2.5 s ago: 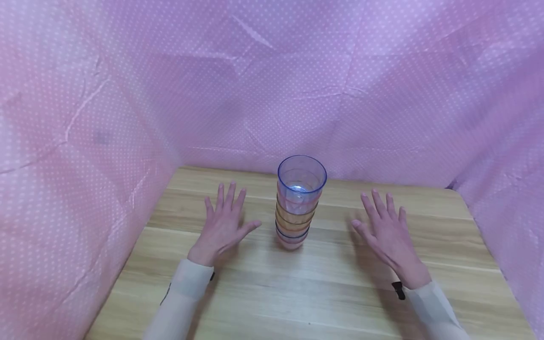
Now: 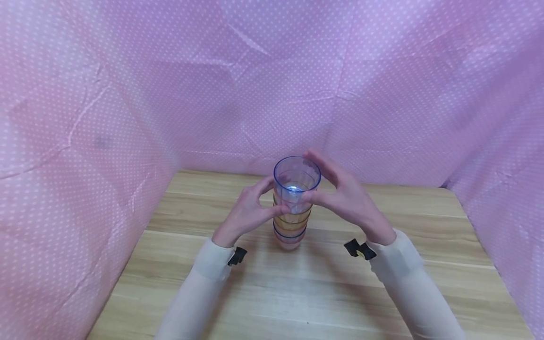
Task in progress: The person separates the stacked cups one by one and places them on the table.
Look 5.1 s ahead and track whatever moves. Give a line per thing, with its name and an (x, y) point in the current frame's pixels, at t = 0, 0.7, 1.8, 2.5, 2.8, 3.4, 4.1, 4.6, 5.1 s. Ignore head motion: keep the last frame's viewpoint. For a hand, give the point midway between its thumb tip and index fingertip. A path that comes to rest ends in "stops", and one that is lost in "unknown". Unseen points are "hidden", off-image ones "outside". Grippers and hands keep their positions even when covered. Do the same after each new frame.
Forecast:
blue transparent cup: (296, 184) (296, 184) (295, 183) (303, 174) (310, 169) (346, 171) (360, 196) (352, 207) (346, 215)
right hand: (303, 173) (299, 178) (298, 179) (306, 171) (313, 167) (351, 168) (365, 196) (356, 208) (348, 215)

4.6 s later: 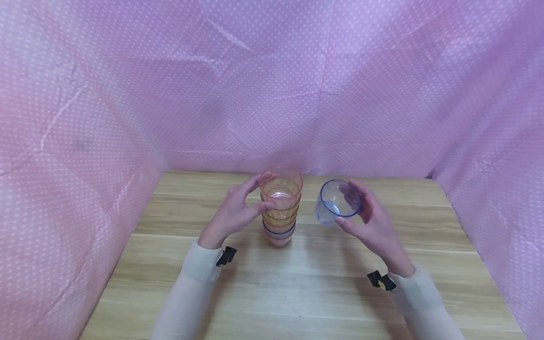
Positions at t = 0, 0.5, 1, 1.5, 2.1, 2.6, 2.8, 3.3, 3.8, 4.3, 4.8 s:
blue transparent cup: (337, 201) (332, 210) (331, 212) (329, 214) (329, 215) (330, 215) (321, 225) stops
left hand: (270, 188) (271, 187) (271, 188) (272, 189) (272, 189) (271, 188) (271, 188) (272, 187) (269, 190) (272, 198) (273, 199)
right hand: (343, 202) (337, 210) (334, 209) (331, 210) (332, 213) (333, 212) (338, 205) (344, 200) (325, 198) (302, 189) (288, 185)

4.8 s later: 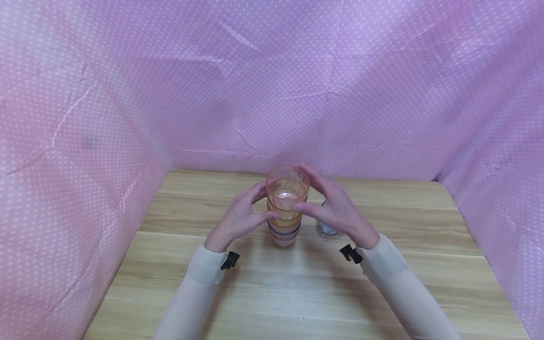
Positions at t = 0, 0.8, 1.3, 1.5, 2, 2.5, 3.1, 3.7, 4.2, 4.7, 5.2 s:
pink transparent cup: (287, 190) (287, 190) (287, 190) (287, 190) (289, 186) (291, 183) (293, 181) (299, 179) (312, 177) (329, 178) (344, 183)
right hand: (294, 185) (290, 188) (289, 188) (290, 187) (292, 185) (293, 183) (296, 180) (302, 177) (316, 176) (332, 180) (347, 183)

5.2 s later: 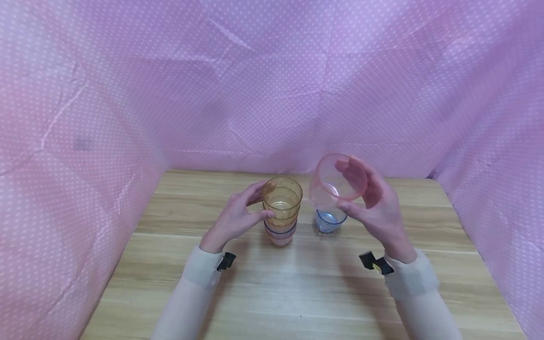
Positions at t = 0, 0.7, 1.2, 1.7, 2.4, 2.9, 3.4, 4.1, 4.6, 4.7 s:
pink transparent cup: (337, 181) (351, 187) (359, 191) (368, 198) (373, 203) (374, 206) (374, 210) (366, 212) stops
right hand: (341, 182) (355, 188) (365, 192) (374, 197) (380, 204) (381, 208) (380, 212) (371, 212) stops

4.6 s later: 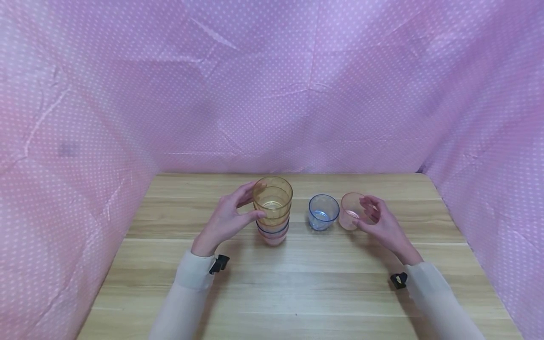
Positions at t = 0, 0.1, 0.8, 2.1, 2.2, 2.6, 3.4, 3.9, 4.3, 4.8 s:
right hand: (360, 210) (360, 210) (362, 212) (352, 205) (347, 207) (323, 209) (290, 202) (281, 195) stops

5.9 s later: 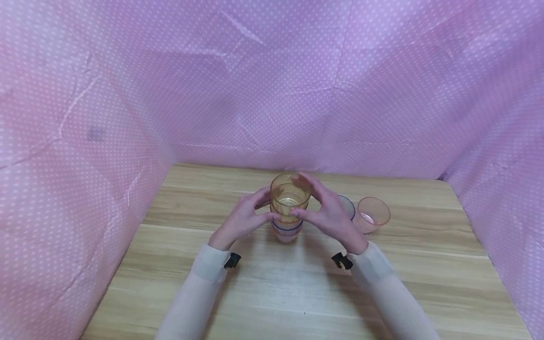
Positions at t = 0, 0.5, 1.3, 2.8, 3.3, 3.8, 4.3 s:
amber transparent cup: (290, 195) (290, 194) (290, 193) (290, 195) (292, 192) (296, 188) (303, 184)
right hand: (293, 194) (293, 193) (293, 195) (294, 196) (296, 192) (300, 188) (308, 185)

